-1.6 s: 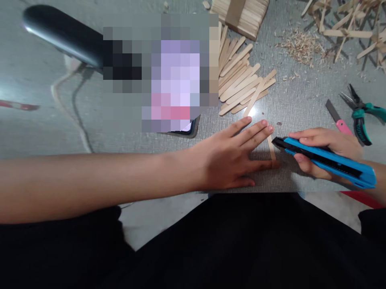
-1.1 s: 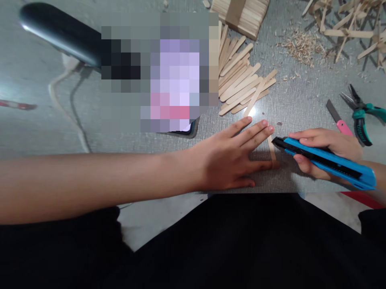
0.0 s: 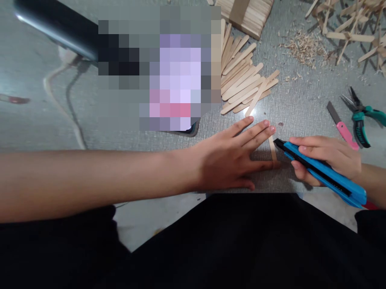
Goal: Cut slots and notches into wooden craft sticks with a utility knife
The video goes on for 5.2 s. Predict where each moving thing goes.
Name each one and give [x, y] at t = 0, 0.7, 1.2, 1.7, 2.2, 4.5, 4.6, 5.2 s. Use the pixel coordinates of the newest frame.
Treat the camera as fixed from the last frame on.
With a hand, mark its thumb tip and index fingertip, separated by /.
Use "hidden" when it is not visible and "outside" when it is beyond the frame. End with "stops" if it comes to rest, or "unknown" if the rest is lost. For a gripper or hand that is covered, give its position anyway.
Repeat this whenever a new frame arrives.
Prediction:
blue utility knife: [320, 172] [330, 162] [328, 165] [326, 168] [318, 177] [313, 160] stops
wooden craft stick: [273, 149] [275, 146] [275, 148] [274, 148] [275, 148] [267, 138] stops
left hand: [252, 185]/[280, 162] [254, 178]/[282, 160] [256, 183]/[280, 162] [257, 185]/[281, 162] [255, 185]/[282, 160] [254, 184]/[276, 143] stops
right hand: [290, 165]/[293, 157] [296, 152]/[297, 149] unknown

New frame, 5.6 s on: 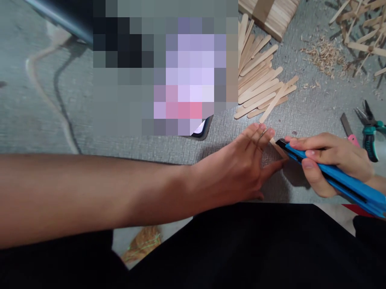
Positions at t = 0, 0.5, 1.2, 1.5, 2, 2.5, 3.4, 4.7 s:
right hand: [298, 162]/[308, 170] [302, 166]/[306, 175] [302, 167]/[308, 174] [303, 165]/[307, 174] [305, 164]/[308, 175] [303, 165]/[307, 174] [299, 168]/[304, 174] [309, 170]/[318, 179]

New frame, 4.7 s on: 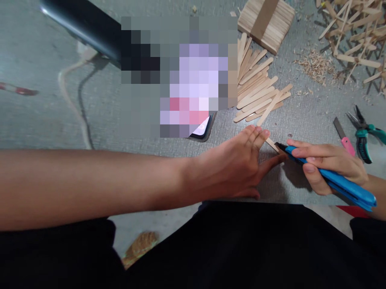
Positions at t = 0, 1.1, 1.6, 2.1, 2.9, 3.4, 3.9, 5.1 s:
blue utility knife: [326, 174] [323, 179] [320, 180] [335, 185] [325, 177] [326, 176] hidden [328, 174]
left hand: [256, 193]/[284, 150] [257, 194]/[283, 150] [254, 192]/[280, 149] [254, 192]/[281, 150] [255, 192]/[284, 152] [253, 192]/[286, 152] [254, 192]/[286, 154] [276, 187]/[274, 164]
right hand: [304, 169]/[311, 177] [300, 168]/[301, 177] [298, 170]/[300, 182] [307, 174]/[318, 180] [299, 169]/[306, 177] [296, 167]/[300, 176] unknown

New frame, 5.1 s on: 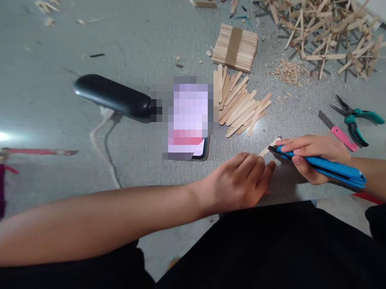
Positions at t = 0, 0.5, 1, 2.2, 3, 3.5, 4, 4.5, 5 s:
blue utility knife: [318, 165] [318, 166] [317, 167] [314, 173] [316, 169] [315, 172] [319, 166] [318, 162] [317, 163]
wooden craft stick: [269, 149] [269, 148] [269, 149] [267, 151] [267, 155] stops
left hand: [276, 187]/[271, 166] [279, 189]/[268, 166] [278, 191]/[268, 167] [273, 192]/[270, 170] [270, 174]/[274, 144] [269, 174]/[276, 144] [268, 174]/[276, 139] stops
right hand: [291, 160]/[293, 164] [290, 160]/[293, 165] [290, 162]/[293, 169] [288, 167]/[287, 172] [292, 168]/[290, 171] [291, 171]/[287, 173] [294, 168]/[295, 171] [292, 164]/[292, 164] [292, 167]/[291, 166]

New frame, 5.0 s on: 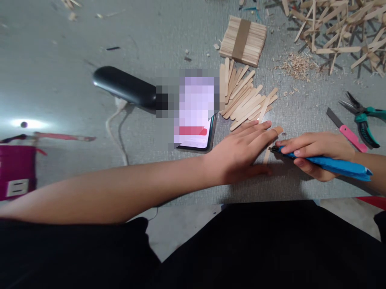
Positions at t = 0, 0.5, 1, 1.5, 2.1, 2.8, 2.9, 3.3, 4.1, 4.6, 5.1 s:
left hand: [272, 173]/[282, 134] [274, 172]/[281, 134] [272, 169]/[283, 132] [270, 171]/[278, 134] [272, 172]/[280, 133] [273, 169]/[279, 132] [268, 152]/[275, 124] [259, 134]/[257, 98] [255, 137]/[272, 125] [263, 156]/[280, 131] [267, 149]/[276, 135]

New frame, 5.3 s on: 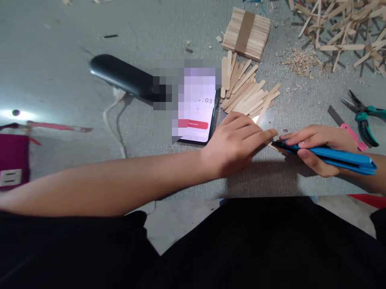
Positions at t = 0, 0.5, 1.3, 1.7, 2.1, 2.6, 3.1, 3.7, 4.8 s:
blue utility knife: [324, 156] [325, 156] [322, 161] [323, 162] [323, 161] [323, 161] [323, 169] [320, 164] hidden
left hand: [266, 140]/[276, 134] [267, 184]/[286, 157] [269, 186]/[284, 149] [268, 186]/[285, 150] [269, 186]/[283, 151] [268, 185]/[284, 151] [268, 185]/[282, 150] [268, 186]/[285, 149] [272, 186]/[286, 147]
right hand: [295, 157]/[297, 156] [296, 155]/[298, 157] [296, 160]/[297, 163] stops

